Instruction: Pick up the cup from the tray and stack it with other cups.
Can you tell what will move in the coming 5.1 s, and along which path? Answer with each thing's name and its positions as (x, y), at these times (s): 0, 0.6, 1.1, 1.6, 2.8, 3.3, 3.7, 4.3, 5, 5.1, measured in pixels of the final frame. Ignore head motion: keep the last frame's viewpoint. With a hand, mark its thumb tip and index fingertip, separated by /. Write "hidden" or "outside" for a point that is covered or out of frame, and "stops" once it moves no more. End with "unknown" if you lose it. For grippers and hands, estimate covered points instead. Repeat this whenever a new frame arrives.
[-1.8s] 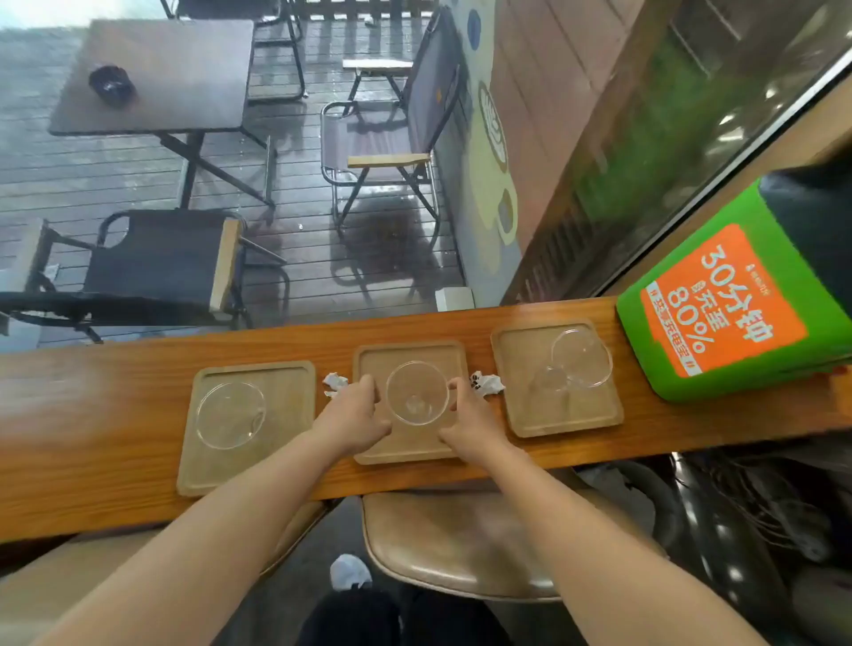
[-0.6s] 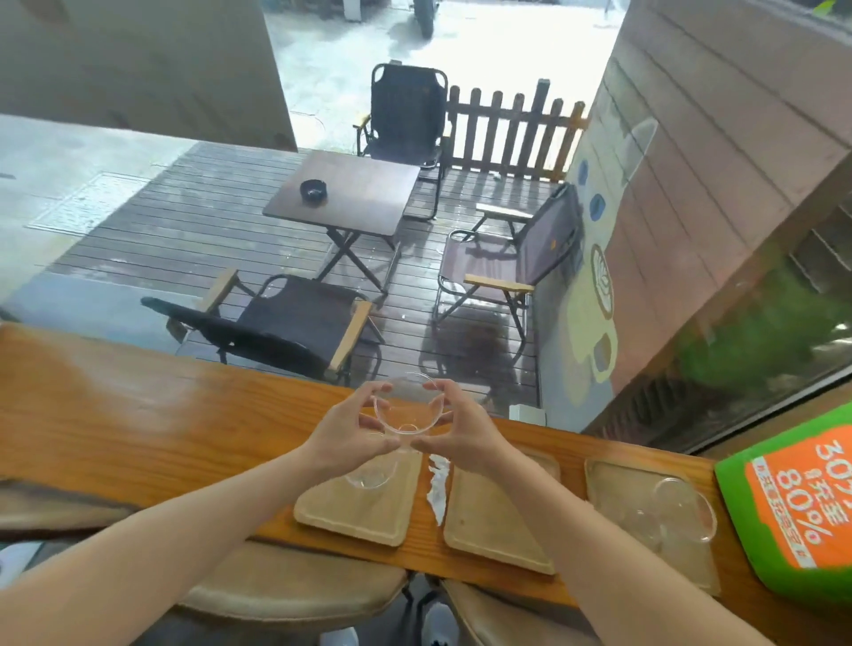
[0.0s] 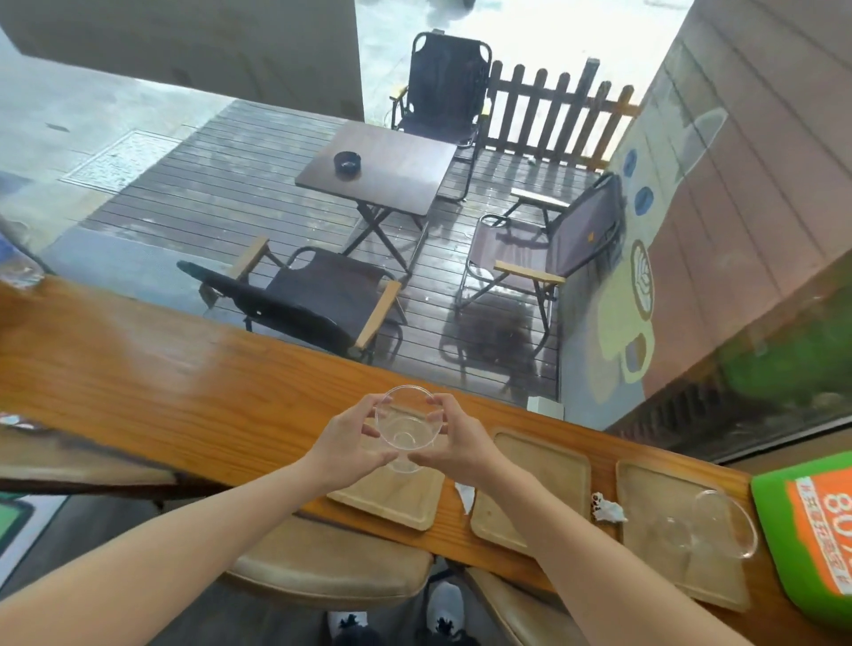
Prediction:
clear plastic cup: (409, 420) (405, 445) stops
clear plastic cup: (710, 527) (710, 527) (710, 527) (710, 527) (703, 490) (547, 425) (432, 389) (410, 418) (412, 438) (411, 440)
left hand: (400, 453)/(394, 399) (396, 471)/(395, 424) (413, 420)/(423, 391) (589, 495)/(594, 485) (712, 516)/(684, 471) (549, 458)/(530, 405) (435, 423)/(419, 370) (404, 451)/(398, 406) (399, 465)/(408, 419) (398, 466)/(408, 423)
right hand: (405, 456)/(425, 399) (412, 477)/(426, 422) (472, 432)/(480, 415) (658, 538)/(663, 555) (692, 512)/(717, 486) (550, 458)/(565, 419) (439, 426)/(455, 380) (407, 452)/(428, 412) (407, 469)/(431, 427) (407, 471)/(427, 431)

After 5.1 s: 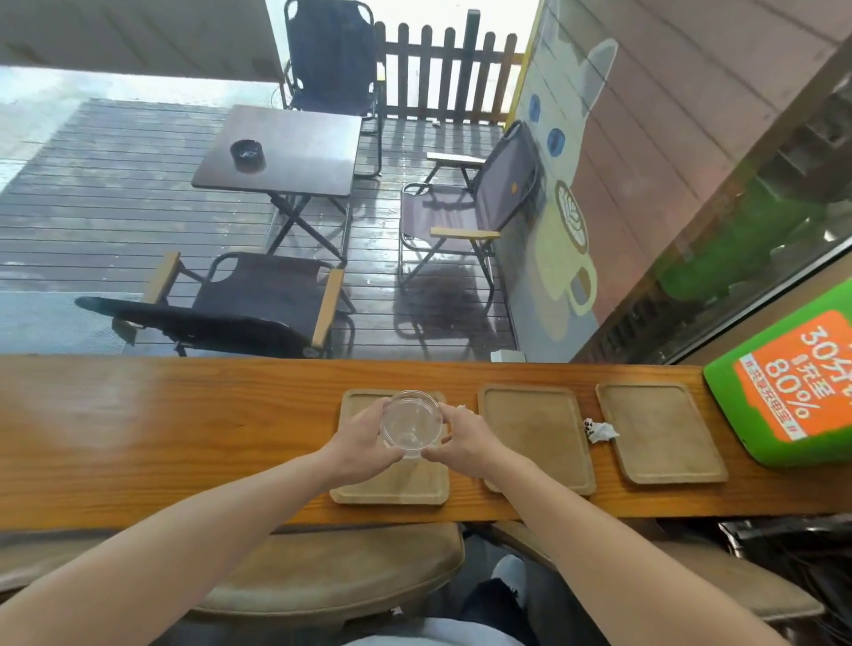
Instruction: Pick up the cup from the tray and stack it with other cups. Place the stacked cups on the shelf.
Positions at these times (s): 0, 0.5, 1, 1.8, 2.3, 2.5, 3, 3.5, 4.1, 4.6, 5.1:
clear plastic cup: (413, 428) (412, 434) (411, 436) (661, 465) outside outside outside outside outside outside outside
clear plastic cup: (413, 432) (412, 438) (411, 440) (655, 482) outside outside outside outside outside outside outside
clear plastic cup: (413, 420) (413, 430) (411, 431) (687, 462) outside outside outside outside outside outside outside
left hand: (407, 449)/(405, 403) (408, 461)/(403, 411) (404, 468)/(398, 421) (648, 509)/(644, 438) outside outside outside outside outside outside outside
right hand: (418, 450)/(425, 406) (422, 462)/(426, 420) (412, 475)/(422, 431) (661, 494)/(685, 440) outside outside outside outside outside outside outside

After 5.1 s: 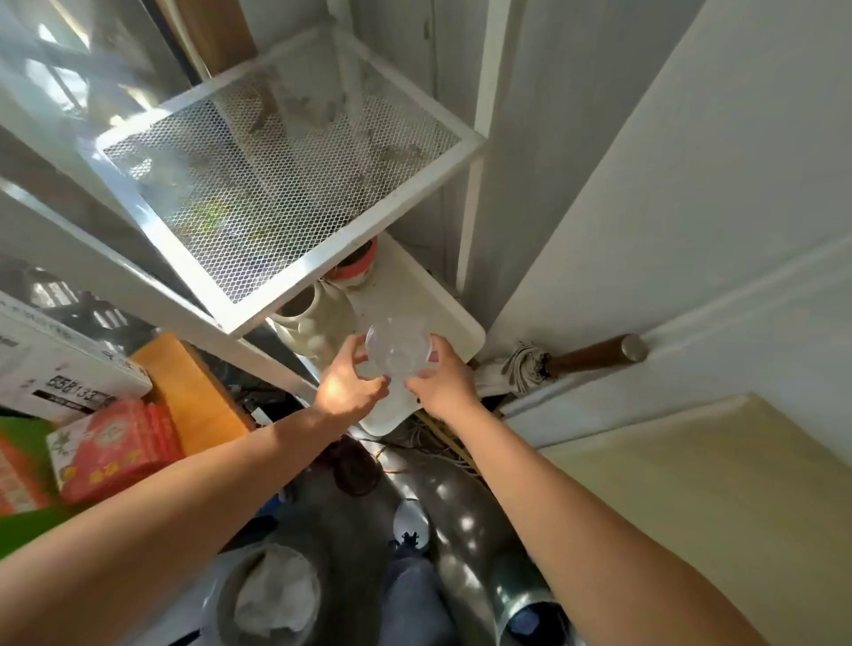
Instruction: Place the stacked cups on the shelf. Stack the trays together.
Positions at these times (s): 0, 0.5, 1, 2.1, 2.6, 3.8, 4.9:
left hand: (391, 377)/(375, 337) (390, 377)/(375, 335) (384, 381)/(364, 358) outside outside outside outside
right hand: (403, 378)/(421, 340) (412, 379)/(421, 341) (412, 378)/(426, 352) outside outside outside outside

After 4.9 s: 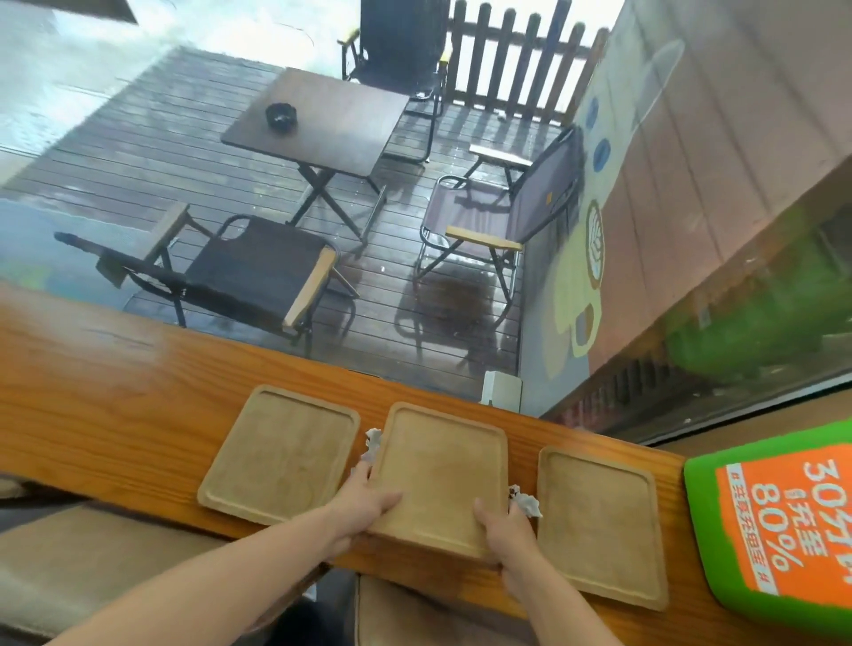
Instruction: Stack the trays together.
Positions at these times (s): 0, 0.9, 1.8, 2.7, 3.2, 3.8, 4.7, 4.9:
square wooden tray: (439, 480) (289, 448) (287, 453) (283, 458) (294, 432) stops
left hand: (404, 490)/(385, 464) (233, 464)/(236, 440) (226, 473)/(228, 449) (210, 487)/(216, 453) (350, 474)/(333, 476) (539, 556)/(523, 553) (564, 554)/(549, 544) (561, 547)/(549, 521)
right hand: (474, 499)/(495, 500) (337, 482)/(336, 478) (326, 504)/(350, 479) (314, 523)/(338, 497) (407, 528)/(400, 531) (631, 576)/(649, 577) (653, 558)/(675, 585) (653, 568)/(659, 583)

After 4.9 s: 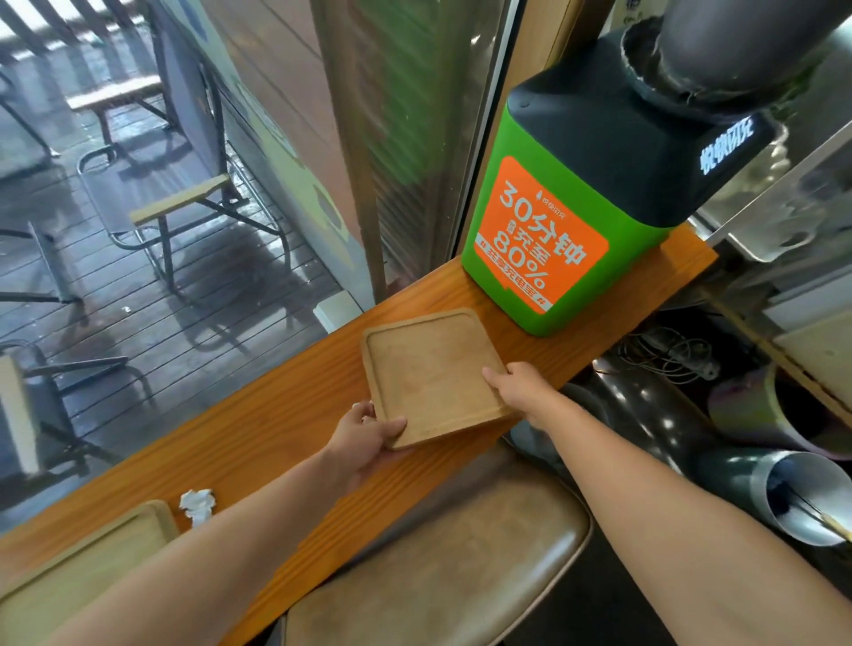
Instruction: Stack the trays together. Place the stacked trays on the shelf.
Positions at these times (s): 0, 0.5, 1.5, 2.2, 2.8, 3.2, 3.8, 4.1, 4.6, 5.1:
square wooden tray: (83, 575) (83, 575) hidden hidden hidden hidden hidden hidden outside outside
square wooden tray: (437, 376) (260, 460) outside (87, 637) (89, 636) (105, 627) outside outside outside outside
left hand: (408, 424)/(393, 409) (208, 528)/(203, 485) outside outside outside outside outside outside outside unknown
right hand: (482, 365)/(500, 366) (327, 467)/(334, 440) outside/(145, 614) (115, 645)/(181, 565) (133, 631)/(180, 573) (137, 614)/(178, 573) outside/(99, 590) outside outside unknown

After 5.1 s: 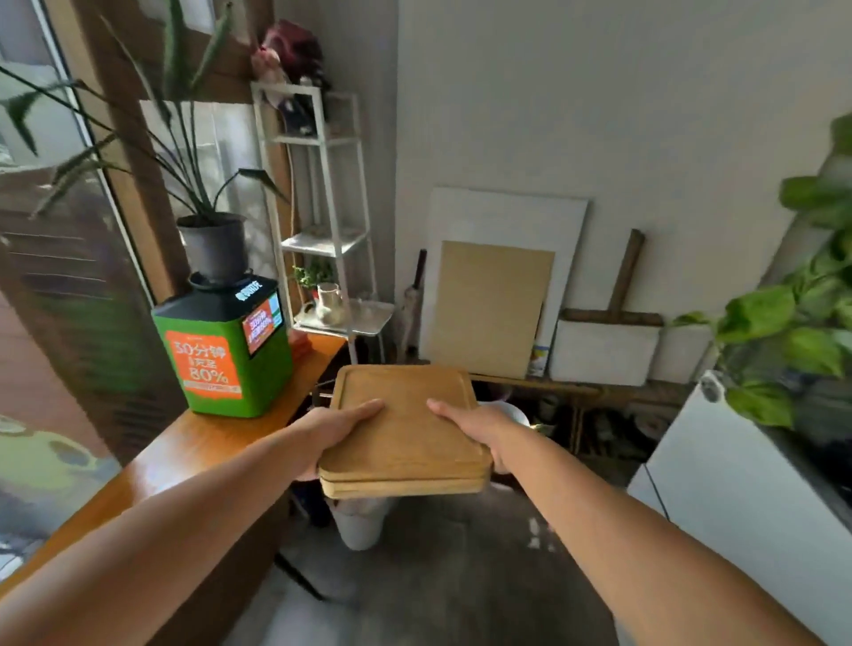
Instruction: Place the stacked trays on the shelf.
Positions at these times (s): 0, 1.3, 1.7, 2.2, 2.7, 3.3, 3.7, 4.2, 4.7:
square wooden tray: (405, 484) (439, 320) (452, 288) (422, 269) (393, 237) (361, 230) (352, 238) (351, 243) hidden
square wooden tray: (405, 493) (438, 325) (452, 292) (423, 272) (394, 239) (363, 231) (354, 239) (352, 244) hidden
square wooden tray: (405, 422) (441, 293) (451, 266) (418, 251) (386, 220) (347, 217) (336, 226) (334, 231) (333, 232)
left hand: (391, 398)/(359, 427) (433, 280)/(420, 302) (444, 254)/(431, 273) (413, 240)/(401, 258) (378, 212)/(370, 228) (339, 210)/(339, 220) (321, 225)/(324, 237) (322, 233)/(320, 242) (324, 236)/(316, 238)
right hand: (422, 398)/(449, 415) (451, 282)/(464, 302) (459, 255)/(468, 276) (424, 242)/(433, 258) (391, 208)/(401, 223) (348, 202)/(351, 217) (334, 213)/(337, 224) (335, 220)/(335, 229) (335, 225)/(334, 229)

